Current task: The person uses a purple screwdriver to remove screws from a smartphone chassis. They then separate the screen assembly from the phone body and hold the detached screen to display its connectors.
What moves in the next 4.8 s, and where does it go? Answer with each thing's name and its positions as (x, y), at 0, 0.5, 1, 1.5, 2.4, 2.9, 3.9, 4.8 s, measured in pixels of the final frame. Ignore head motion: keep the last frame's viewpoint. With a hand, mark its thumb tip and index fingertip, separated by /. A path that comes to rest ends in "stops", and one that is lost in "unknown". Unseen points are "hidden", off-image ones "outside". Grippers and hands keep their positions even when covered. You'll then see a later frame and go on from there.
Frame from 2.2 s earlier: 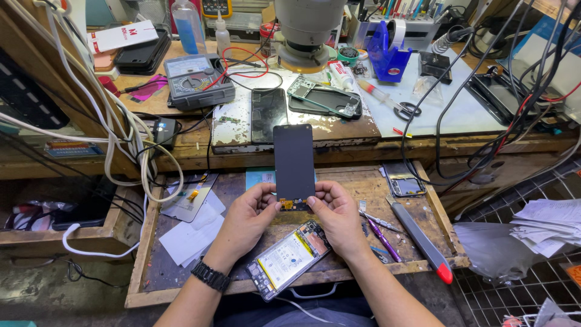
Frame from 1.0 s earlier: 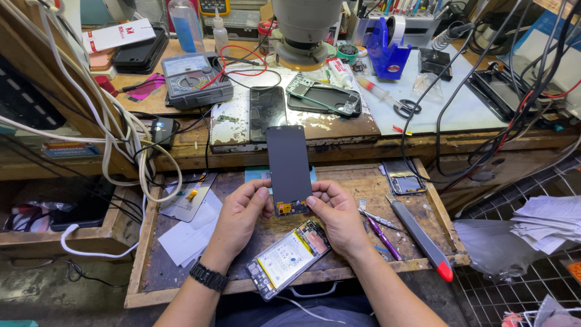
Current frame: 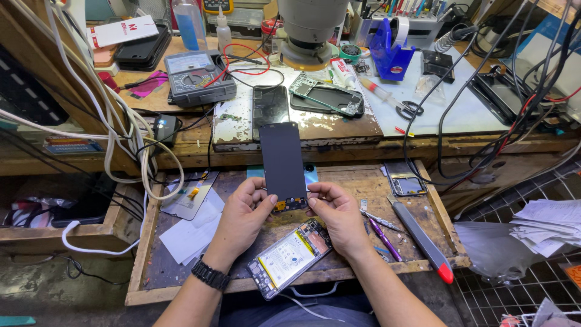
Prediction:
black replacement phone screen: (283, 165) (282, 165) (289, 167) (294, 163) (294, 163) (295, 161) (295, 164) (285, 162)

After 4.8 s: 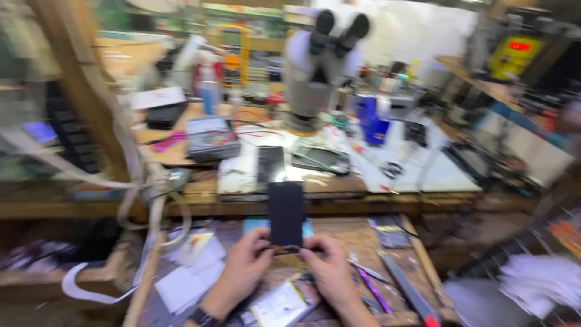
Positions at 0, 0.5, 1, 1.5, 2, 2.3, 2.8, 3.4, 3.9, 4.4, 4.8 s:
black replacement phone screen: (286, 215) (284, 215) (287, 217) (290, 216) (291, 217) (291, 217) (293, 217) (304, 223) (344, 209) (352, 204) (366, 194)
open phone chassis with battery: (280, 305) (280, 305) (280, 305) (280, 305) (280, 305) (280, 305) (280, 305) (280, 305) (299, 305) (272, 288) (283, 280)
left hand: (271, 252)/(274, 238) (273, 252)/(276, 241) (273, 250)/(277, 237) (274, 249)/(278, 240) (276, 249)/(281, 241) (276, 250)/(281, 241) (278, 250)/(283, 242) (284, 254)/(289, 244) outside/(292, 281) (265, 311)/(268, 264) (276, 297)/(282, 260)
right hand: (303, 253)/(304, 247) (304, 251)/(305, 247) (305, 253)/(305, 250) (307, 252)/(305, 250) (309, 252)/(307, 250) (308, 254)/(307, 251) (309, 253)/(307, 250) (310, 253)/(306, 243) (334, 240)/(332, 234) (347, 236)/(344, 230) (360, 225)/(358, 221)

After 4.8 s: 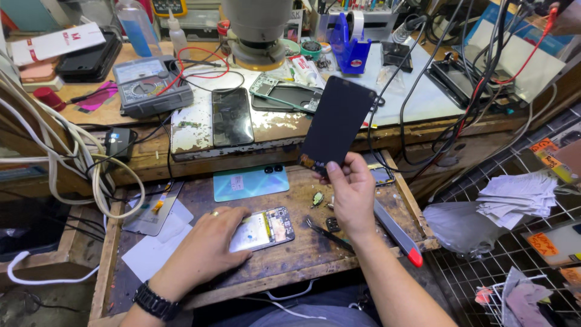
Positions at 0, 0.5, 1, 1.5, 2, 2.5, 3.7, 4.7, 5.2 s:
black replacement phone screen: (336, 125) (261, 123) (252, 138) (251, 139) (249, 137) (251, 137) (258, 134) (273, 145) (272, 149)
left hand: (248, 250)/(250, 211) (250, 154)/(252, 142) (253, 164)/(256, 152) (260, 175)/(259, 151) (253, 168)/(253, 153) (248, 169)/(254, 151) (247, 168)/(251, 146) (256, 175)/(261, 159) (256, 172)/(261, 169)
right hand: (332, 162)/(329, 157) (284, 153)/(275, 146) (279, 169)/(277, 162) (278, 167)/(275, 161) (280, 168)/(277, 159) (280, 168)/(277, 160) (280, 170)/(276, 164) (287, 155)/(280, 163) (281, 163)/(278, 160)

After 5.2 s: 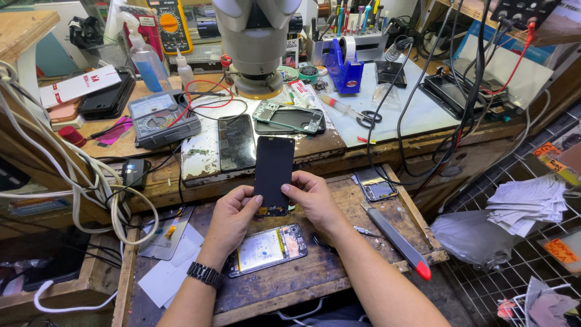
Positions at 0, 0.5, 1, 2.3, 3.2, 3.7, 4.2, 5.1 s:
black replacement phone screen: (274, 174) (269, 180) (268, 183) (273, 201) (272, 202) (272, 202) (272, 204) (271, 207)
left hand: (260, 197)/(265, 194) (265, 200)/(257, 176) (276, 213)/(267, 179) (267, 205)/(275, 199) (263, 203)/(272, 199) (263, 202)/(271, 200) (263, 202)/(272, 200) (266, 206)/(275, 204)
right hand: (283, 186)/(280, 184) (279, 194)/(271, 184) (276, 201)/(267, 183) (299, 179)/(297, 172) (302, 177)/(302, 176) (303, 177)/(300, 174) (301, 177)/(300, 179) (305, 172)/(303, 174)

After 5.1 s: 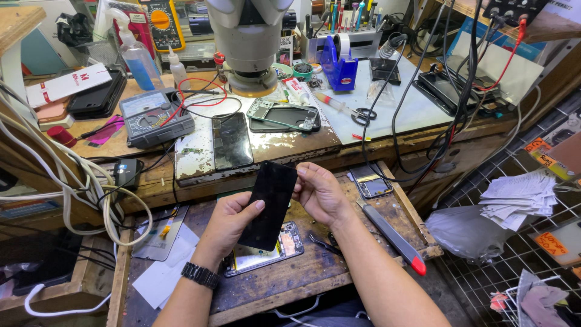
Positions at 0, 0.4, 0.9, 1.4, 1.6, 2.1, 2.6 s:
left hand: (262, 204)/(271, 202) (260, 202)/(268, 202) (258, 199)/(267, 200) (258, 199)/(268, 201) (258, 199)/(268, 201) (260, 201)/(269, 203) (262, 202)/(263, 187)

